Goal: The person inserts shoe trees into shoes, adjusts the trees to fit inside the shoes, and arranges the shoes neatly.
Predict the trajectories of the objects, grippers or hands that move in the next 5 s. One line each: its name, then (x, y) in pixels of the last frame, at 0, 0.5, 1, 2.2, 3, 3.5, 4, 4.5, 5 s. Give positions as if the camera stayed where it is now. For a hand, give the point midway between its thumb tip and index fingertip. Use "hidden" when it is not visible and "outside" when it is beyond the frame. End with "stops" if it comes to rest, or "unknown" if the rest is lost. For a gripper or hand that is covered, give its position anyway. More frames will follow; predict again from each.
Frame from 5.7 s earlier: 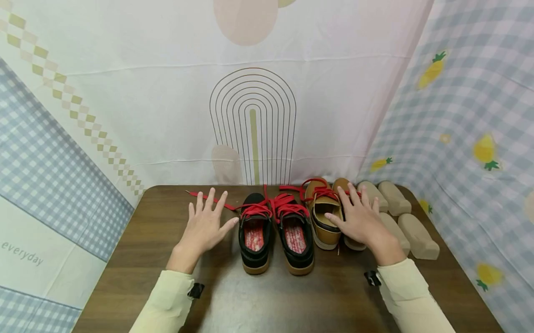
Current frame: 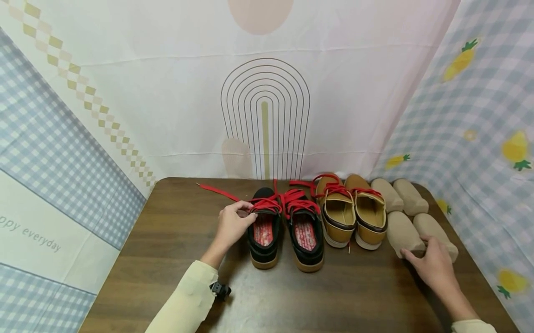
beige foam shoe tree: (405, 234) (405, 234) (408, 230) (396, 204) (368, 205) (355, 203) (340, 207) (329, 211) (316, 218)
right hand: (414, 242) (416, 240) (419, 237) (410, 212) (383, 212) (369, 209) (356, 212) (346, 216) (333, 221)

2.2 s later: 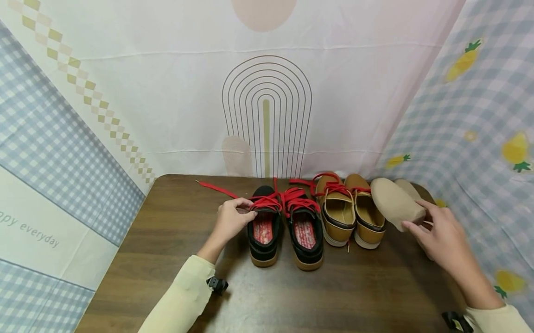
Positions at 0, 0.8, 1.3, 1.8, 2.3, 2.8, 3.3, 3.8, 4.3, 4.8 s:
beige foam shoe tree: (396, 203) (368, 204) (355, 202) (341, 206) (329, 210) (316, 217) (303, 222) (293, 229) (284, 235) (279, 236)
right hand: (409, 211) (383, 212) (369, 209) (356, 211) (346, 215) (333, 220) (320, 223) (308, 230) (297, 237) (289, 237)

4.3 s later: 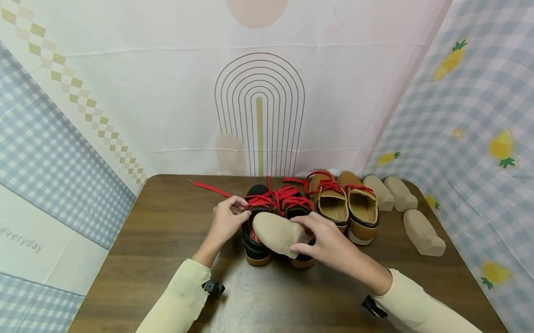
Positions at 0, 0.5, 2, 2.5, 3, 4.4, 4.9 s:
beige foam shoe tree: (279, 233) (273, 234) (265, 231) (262, 231) (260, 229) (258, 225) (257, 225)
right hand: (292, 235) (283, 235) (270, 231) (266, 230) (261, 227) (260, 219) (259, 219)

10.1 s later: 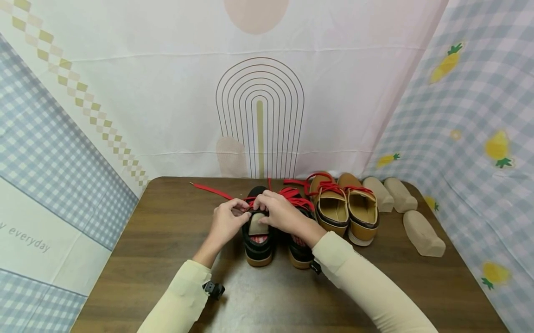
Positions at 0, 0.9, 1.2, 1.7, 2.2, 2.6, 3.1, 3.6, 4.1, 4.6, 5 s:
left hand: (252, 210) (252, 211) (252, 211) (252, 211) (252, 211) (252, 211) (252, 211) (249, 204) (257, 203) (274, 205) (284, 210)
right hand: (259, 216) (260, 215) (260, 215) (260, 215) (259, 213) (259, 213) (262, 214) (272, 213) (286, 211) (313, 208) (325, 210)

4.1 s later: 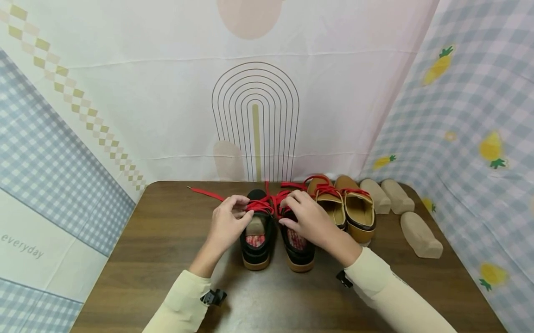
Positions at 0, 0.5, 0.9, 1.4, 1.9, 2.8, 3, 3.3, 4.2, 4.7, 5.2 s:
left hand: (253, 206) (270, 209) (281, 213) (285, 212) stops
right hand: (283, 214) (309, 211) (322, 213) (345, 215) (361, 219) (393, 220) (400, 221) (408, 224) (426, 231) (429, 234) (431, 239)

